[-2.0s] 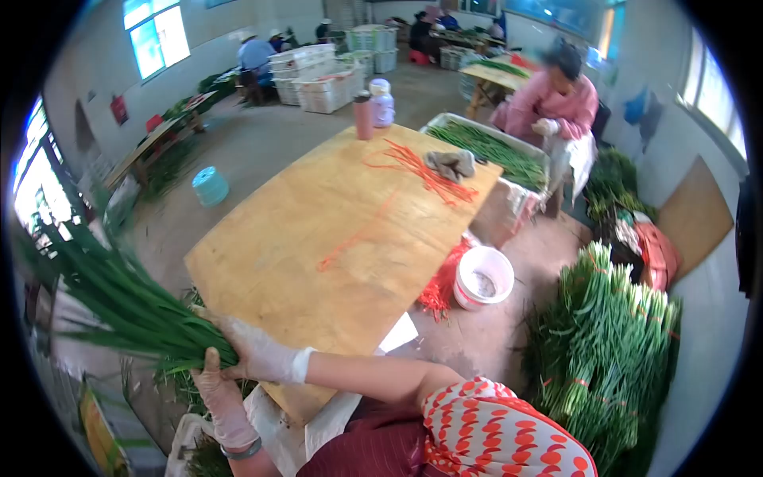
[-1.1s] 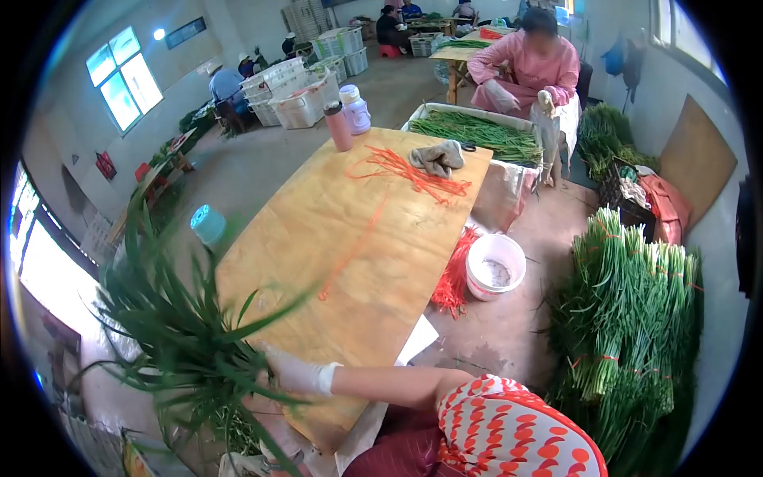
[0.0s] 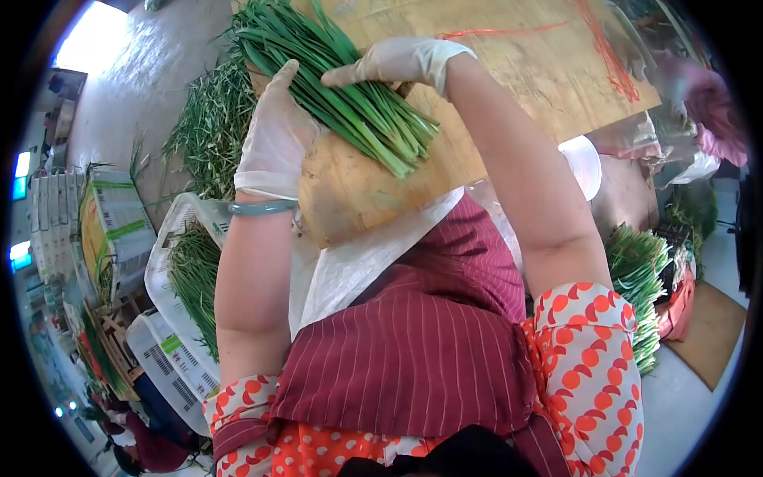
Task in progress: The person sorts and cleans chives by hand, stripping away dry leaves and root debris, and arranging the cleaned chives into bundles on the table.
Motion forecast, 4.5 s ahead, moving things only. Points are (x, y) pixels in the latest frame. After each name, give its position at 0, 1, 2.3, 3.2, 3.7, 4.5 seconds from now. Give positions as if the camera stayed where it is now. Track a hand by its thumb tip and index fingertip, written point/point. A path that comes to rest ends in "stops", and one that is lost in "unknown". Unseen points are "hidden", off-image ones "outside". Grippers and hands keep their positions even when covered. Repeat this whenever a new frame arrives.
bunch of green chives: (334, 89) outside outside (543, 18) (538, 21) (521, 13)
left hand: (299, 61)/(320, 60) (349, 49)/(318, 15) outside (540, 118)/(534, 68) (535, 113)/(528, 70) (570, 87)/(576, 64)
right hand: (323, 90)/(348, 95) (304, 105)/(332, 14) (534, 37)/outside (574, 82)/(581, 59) (550, 93)/(578, 63) (549, 14)/(542, 1)

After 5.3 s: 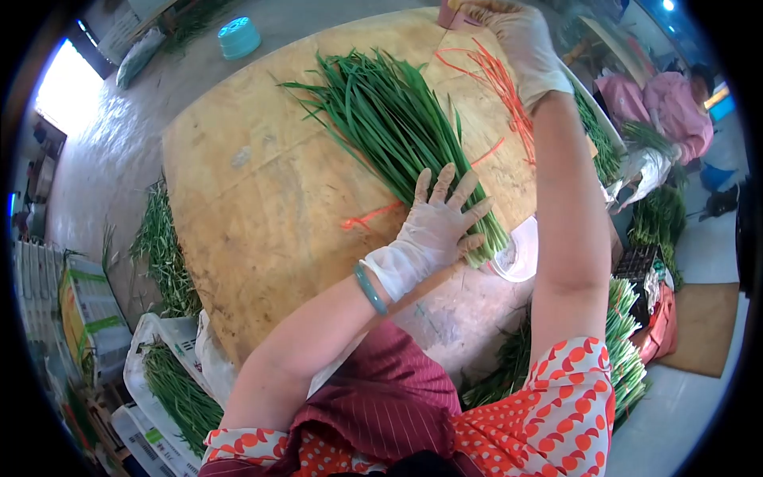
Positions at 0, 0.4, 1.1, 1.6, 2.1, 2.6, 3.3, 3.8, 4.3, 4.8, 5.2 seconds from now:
bunch of green chives: (405, 141) (393, 138) (129, 338) stops
bunch of green chives: hidden hidden hidden hidden hidden hidden (172, 395) (161, 400) (174, 407) (153, 412) (170, 439)
left hand: (478, 238)/(486, 202) (481, 238)/(489, 200) (183, 419)/(165, 402) (245, 475)/(239, 473) (175, 432)/(168, 437) (168, 401)/(155, 413) (164, 399)/(160, 403) (168, 410)/(165, 410) (149, 405)/(148, 407) (151, 405)/(138, 393) (154, 411)/(137, 404)
right hand: (466, 6)/(462, 5) outside (85, 390)/(81, 377) (137, 368)/(140, 363) (181, 397)/(184, 390) (178, 395)/(185, 394) (177, 398)/(184, 393) (139, 400)/(123, 363) (140, 369)/(143, 364) (138, 409)/(131, 386) (143, 412)/(137, 396)

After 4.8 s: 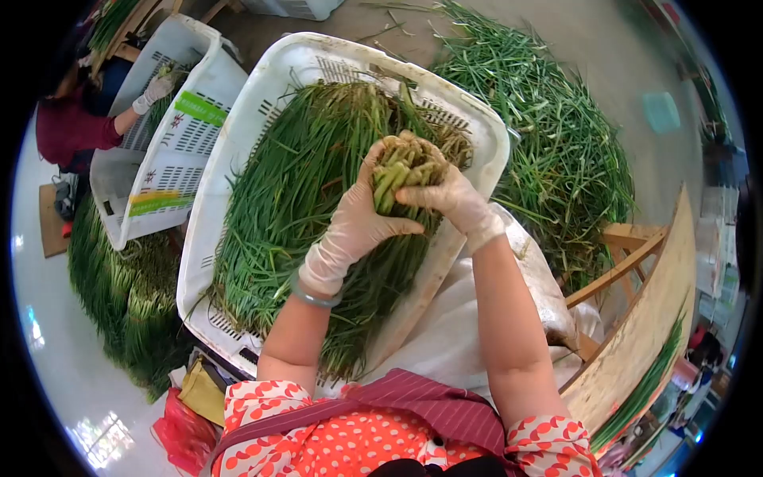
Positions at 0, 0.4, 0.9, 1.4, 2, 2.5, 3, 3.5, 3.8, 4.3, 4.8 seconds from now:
bunch of green chives: (393, 221) (354, 276) (362, 366) (467, 439) (643, 213) (620, 284) (616, 289) (661, 314) (671, 395) (658, 403) (661, 404)
left hand: (425, 229)/(387, 149) (452, 270)/(429, 206) (337, 269)/(352, 219) (385, 235)/(405, 211) (363, 269)/(385, 249) (591, 353)/(587, 327) (614, 307)/(609, 302) (666, 338)/(673, 317) (689, 402)/(698, 387) (683, 408)/(690, 396) (693, 402)/(698, 390)
right hand: (403, 196)/(406, 135) (425, 231)/(439, 196) (478, 354)/(494, 274) unknown

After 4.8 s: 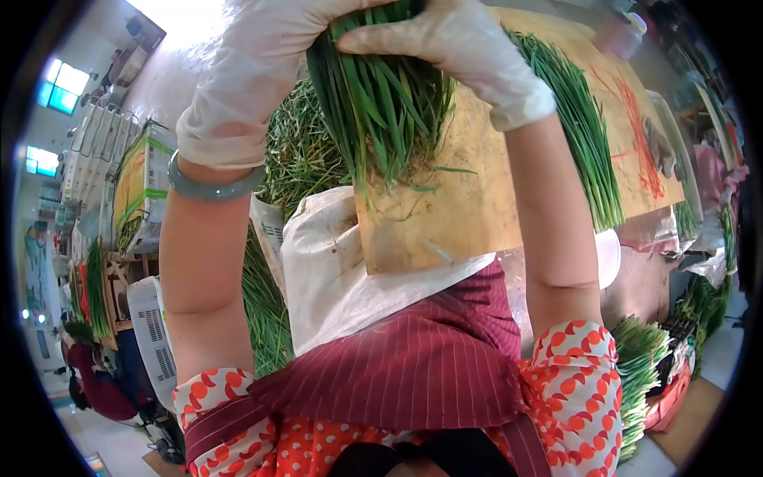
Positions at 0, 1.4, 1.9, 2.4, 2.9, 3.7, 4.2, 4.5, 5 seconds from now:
bunch of green chives: (381, 83) (157, 155) (184, 147) (165, 165) (162, 150) (173, 184) (133, 203) (144, 206) (145, 223)
handful of chive leaf scraps: hidden (185, 74) (288, 198) (407, 186) (251, 118) (268, 143) (175, 126) (221, 100) (161, 127)
left hand: outside (57, 133)/(64, 127) (94, 161)/(101, 152) (87, 194)/(93, 185) (94, 207)/(101, 192) (98, 232)/(102, 214) (86, 252)/(77, 231) (90, 259)/(82, 248) (85, 279)/(84, 272)
right hand: (354, 51)/outside (175, 65)/(177, 79) (248, 174)/(254, 179) (396, 132)/(381, 136) (208, 77)/(219, 64) (271, 148)/(253, 132) (173, 159)/(167, 136) (216, 66)/(206, 84) (144, 169)/(150, 152)

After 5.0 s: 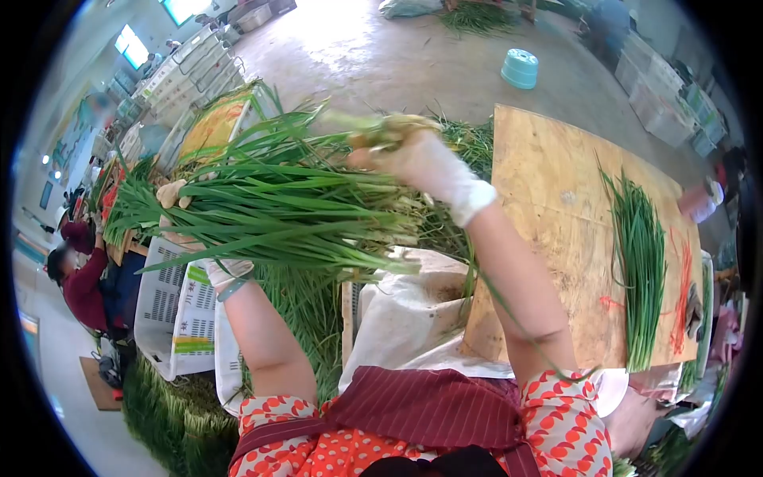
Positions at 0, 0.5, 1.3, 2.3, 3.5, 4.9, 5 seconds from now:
bunch of green chives: (274, 203) (273, 227) (262, 230) (265, 272) (276, 267) (252, 283) (249, 283)
handful of chive leaf scraps: (387, 134) (478, 179) hidden hidden hidden hidden hidden
left hand: (159, 214)/(161, 206) (171, 226)/(171, 217) (150, 251)/(149, 239) (147, 258)/(144, 243) (166, 256)/(162, 238) (144, 289)/(144, 275) (145, 296)/(138, 272)
right hand: (348, 164)/(348, 144) (487, 139)/(472, 166) (378, 208)/(368, 145) (437, 190)/(422, 195) (399, 173)/(384, 178) (425, 175)/(413, 182) (433, 182)/(430, 173)

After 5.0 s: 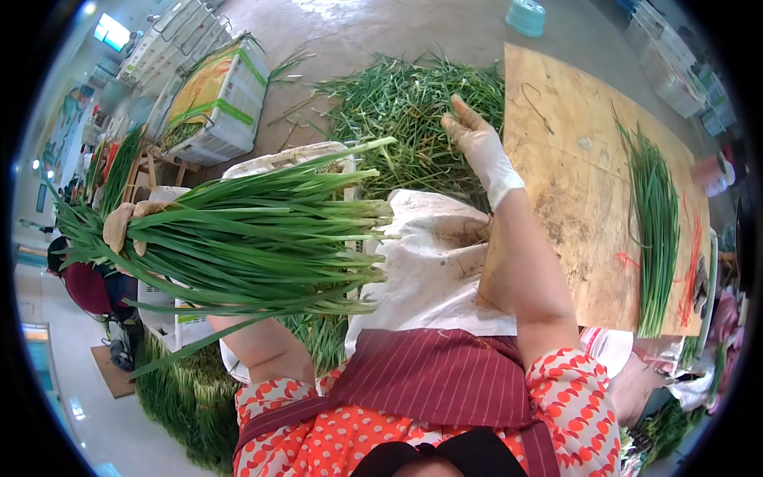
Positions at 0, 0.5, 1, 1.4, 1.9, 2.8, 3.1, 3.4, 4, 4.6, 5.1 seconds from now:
bunch of green chives: (238, 238) (244, 239) (250, 248) (252, 245) (264, 236) (276, 216) (279, 224) (283, 218) (287, 223) (280, 212) (267, 196)
left hand: (126, 271)/(116, 246) (116, 250)/(113, 245) (119, 266)/(107, 264) (120, 258)/(110, 256) (121, 244)/(110, 240) (114, 225)/(106, 217) (119, 225)/(112, 215) (126, 217)/(120, 203) (125, 221)/(119, 204) (139, 207)/(136, 185) (152, 204)/(152, 151)
right hand: (444, 113)/(440, 105) (452, 106)/(436, 101) (354, 194)/(337, 153) (350, 182)/(345, 163) (392, 138)/(384, 130) (420, 149)/(409, 122) (371, 158)/(355, 138) (366, 157)/(356, 148) (386, 157)/(370, 124) (444, 167)/(420, 150) (433, 103)/(432, 108)

